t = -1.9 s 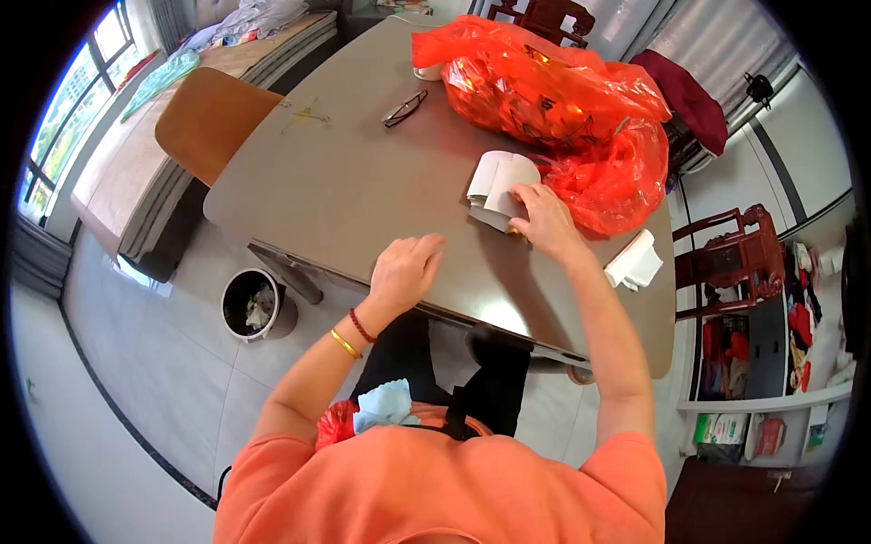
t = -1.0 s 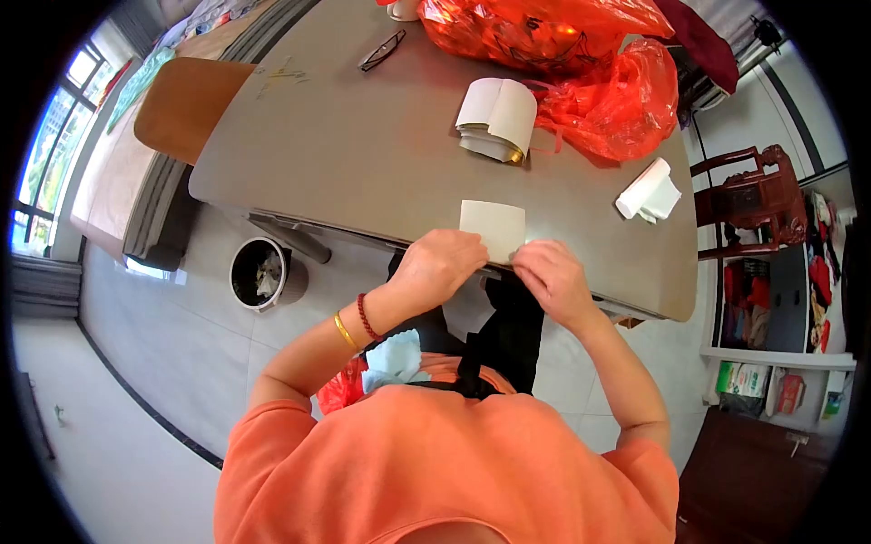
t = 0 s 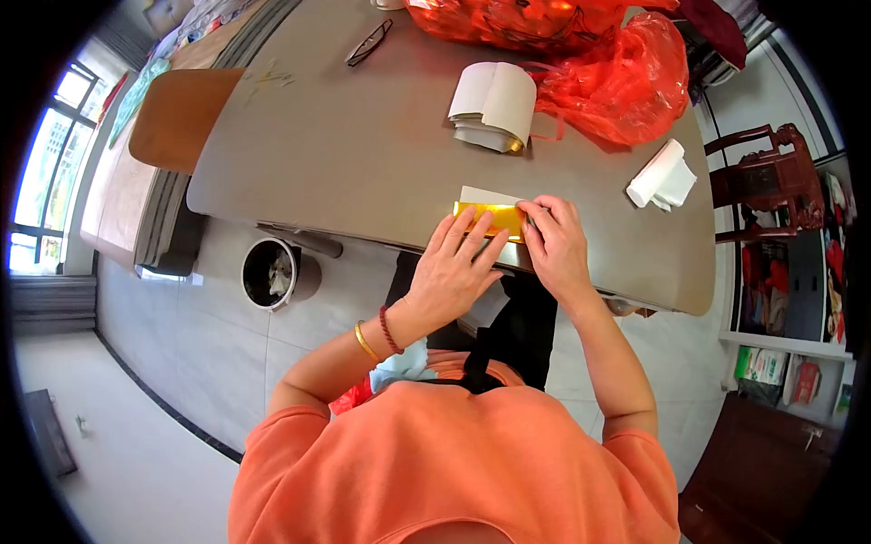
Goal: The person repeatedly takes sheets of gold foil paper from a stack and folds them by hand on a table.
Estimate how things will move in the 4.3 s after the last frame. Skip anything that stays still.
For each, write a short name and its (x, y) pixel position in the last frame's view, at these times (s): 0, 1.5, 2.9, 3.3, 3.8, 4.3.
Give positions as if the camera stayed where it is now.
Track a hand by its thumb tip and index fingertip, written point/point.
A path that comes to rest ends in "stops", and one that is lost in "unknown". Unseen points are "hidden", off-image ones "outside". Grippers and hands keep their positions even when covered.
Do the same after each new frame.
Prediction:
gold foil paper sheet: (490, 218) (498, 218) (493, 214) (495, 216) (507, 255) (511, 247)
left hand: (494, 275)/(506, 234) (489, 282)/(517, 238) (444, 262)/(462, 225) (482, 279)/(498, 241) (459, 273)/(466, 232) (486, 263)/(492, 247)
right hand: (529, 223)/(524, 205) (541, 258)/(534, 232) (496, 273)/(490, 244) (525, 276)/(514, 251) (522, 274)/(522, 265) (529, 286)/(515, 284)

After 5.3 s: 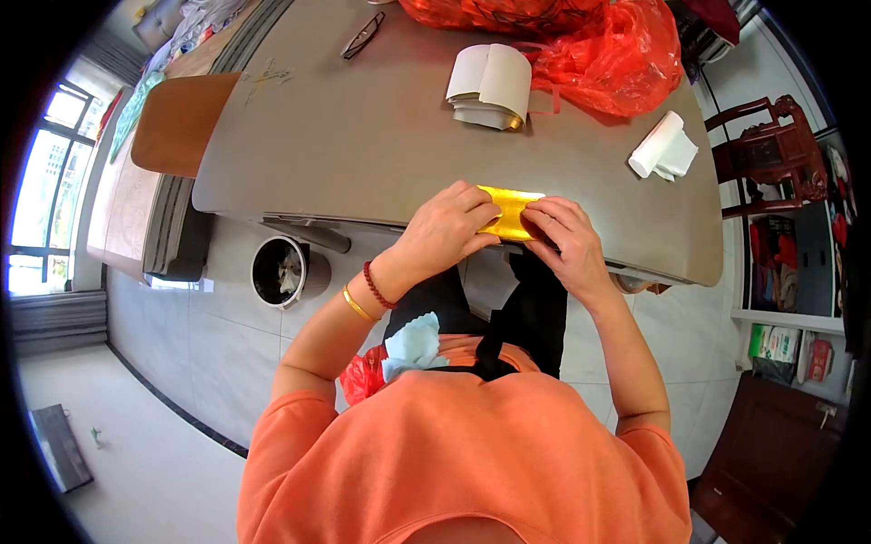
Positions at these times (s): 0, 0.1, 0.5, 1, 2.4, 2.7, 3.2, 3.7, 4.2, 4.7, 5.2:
gold foil paper sheet: (509, 214) (509, 213) (511, 213) (512, 213) (514, 203) (515, 200) (510, 202) (503, 198) (501, 198) (528, 214) (514, 210)
left hand: (493, 241)/(493, 216) (493, 240)/(493, 215) (494, 239)/(495, 216) (495, 238)/(497, 212) (499, 197)/(494, 176) (517, 246)/(522, 195) (505, 250)/(513, 200) (479, 244)/(483, 196) (468, 247)/(478, 204) (518, 233)/(514, 194) (508, 202)/(519, 185)
right hand: (532, 243)/(531, 213) (529, 245)/(531, 213) (530, 242)/(531, 213) (529, 242)/(531, 216) (534, 205)/(549, 201) (533, 204)/(549, 199) (529, 252)/(532, 209) (529, 249)/(535, 197) (528, 250)/(534, 201) (523, 249)/(523, 235) (538, 244)/(533, 215)

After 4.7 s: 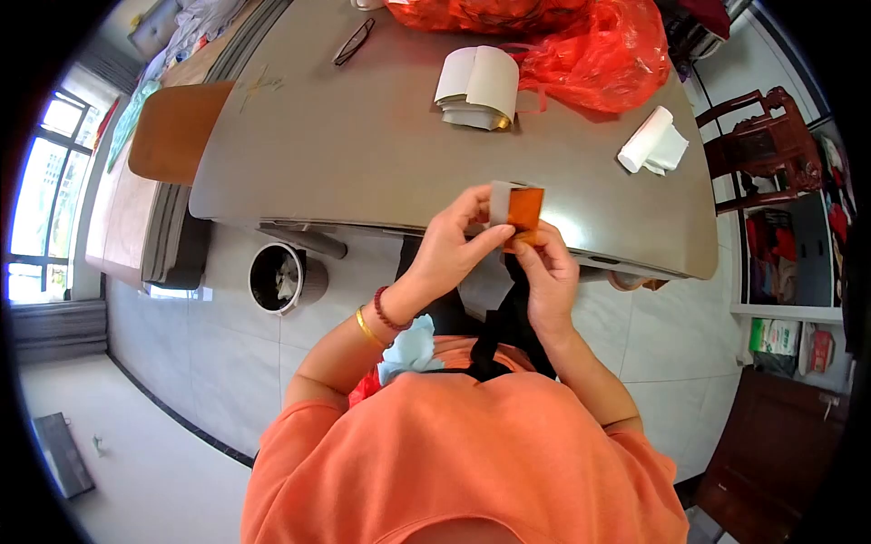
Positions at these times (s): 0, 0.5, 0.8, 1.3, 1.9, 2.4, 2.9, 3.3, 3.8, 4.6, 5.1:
gold foil paper sheet: (516, 211) (503, 208) (496, 207) (499, 211) (494, 207) (494, 208) (501, 208) (500, 209) (504, 209) (497, 210) (489, 204)
left hand: (507, 230)/(502, 192) (497, 201)/(508, 183) (476, 239)/(491, 212) (479, 251)/(502, 221) (474, 250)/(504, 224) (479, 251)/(505, 228) (491, 250)/(516, 224) (480, 253)/(507, 227) (497, 254)/(511, 229) (473, 223)/(473, 216) (465, 213)/(461, 207)
right hand: (512, 246)/(513, 232) (528, 242)/(522, 212) (523, 243)/(517, 220) (530, 235)/(526, 223) (518, 218)/(527, 215) (527, 221)/(529, 213) (545, 238)/(534, 222) (542, 240)/(529, 224) (519, 249)/(510, 217) (513, 250)/(501, 225) (503, 250)/(485, 223)

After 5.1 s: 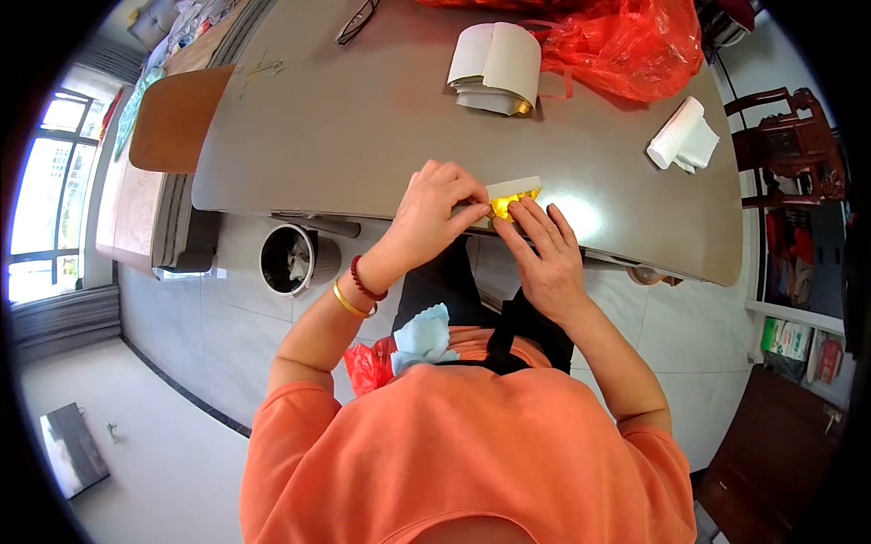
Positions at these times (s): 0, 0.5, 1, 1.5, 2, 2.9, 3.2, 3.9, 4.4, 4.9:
gold foil paper sheet: (508, 199) (504, 200) (503, 201) (502, 208) (504, 208) (505, 223) (528, 231) (528, 229) (524, 232) (518, 243)
left hand: (481, 209)/(477, 201) (483, 209)/(473, 203) (479, 202)/(478, 186) (484, 203)/(478, 182) (484, 205)/(488, 187) (483, 235)/(488, 210) (504, 237)/(497, 246) (515, 243)/(501, 220) (493, 234)/(514, 215) (481, 231)/(494, 213)
right hand: (521, 248)/(503, 220) (521, 252)/(498, 223) (515, 247)/(498, 223) (518, 215)/(508, 197) (526, 198)/(527, 193) (531, 235)/(526, 213) (548, 235)/(545, 223) (551, 235)/(560, 232) (543, 240)/(552, 250) (533, 239)/(551, 250)

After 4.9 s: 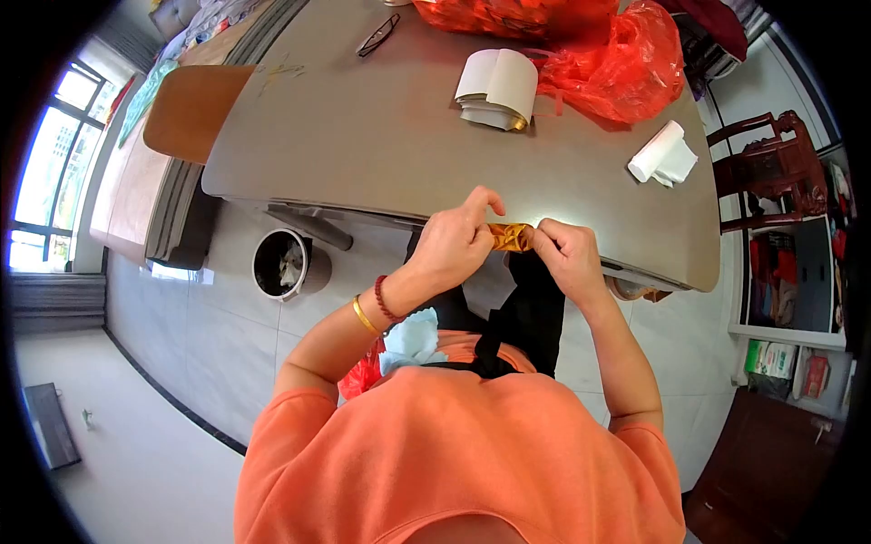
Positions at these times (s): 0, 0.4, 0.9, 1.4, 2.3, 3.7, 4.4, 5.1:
gold foil paper sheet: (510, 237) (535, 188) outside hidden hidden hidden hidden hidden
gold foil paper sheet: hidden hidden hidden (507, 79) (494, 199) (490, 186) stops
left hand: (477, 224)/(490, 209) (450, 170)/(447, 147) (401, 152)/(403, 144) (403, 150)/(405, 144) (475, 236)/(491, 210) (496, 253)/(509, 205) (492, 249)/(508, 210) (458, 232)/(467, 200)
right hand: (524, 234)/(539, 246) (558, 186)/(564, 217) outside (511, 120)/(512, 77) (510, 240)/(503, 227) (522, 185)/(521, 172) (527, 188)/(523, 175) (485, 247)/(481, 207)

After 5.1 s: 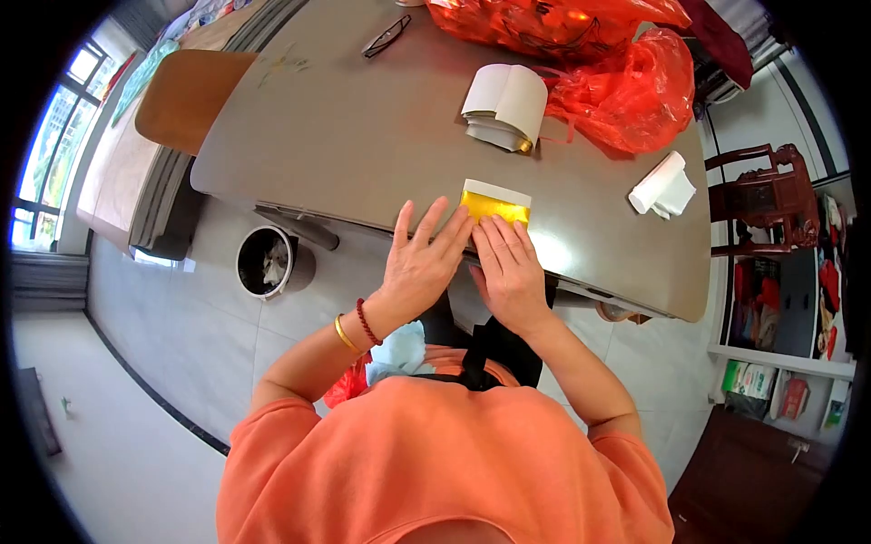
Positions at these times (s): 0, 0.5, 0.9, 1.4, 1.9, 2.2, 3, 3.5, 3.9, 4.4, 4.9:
gold foil paper sheet: (495, 207) (501, 207) (507, 234) (528, 230) (517, 236) (518, 234) (519, 232) stops
left hand: (456, 254)/(468, 222) (491, 268)/(505, 230) (457, 256)/(460, 217) (507, 264)/(517, 245) (495, 258)/(500, 239) (498, 255)/(504, 232) (501, 234)/(502, 221) (503, 222)/(499, 213) (516, 261)/(526, 225) (495, 267)/(510, 223) (485, 265)/(494, 214)
right hand: (481, 271)/(482, 231) (524, 270)/(520, 242) (523, 271)/(522, 250) (527, 278)/(518, 275) (529, 268)/(536, 244) (531, 265)/(537, 240) (534, 247)/(538, 235) (538, 234)/(545, 229) (536, 229)/(545, 225) (540, 270)/(546, 234) (539, 270)/(544, 234)

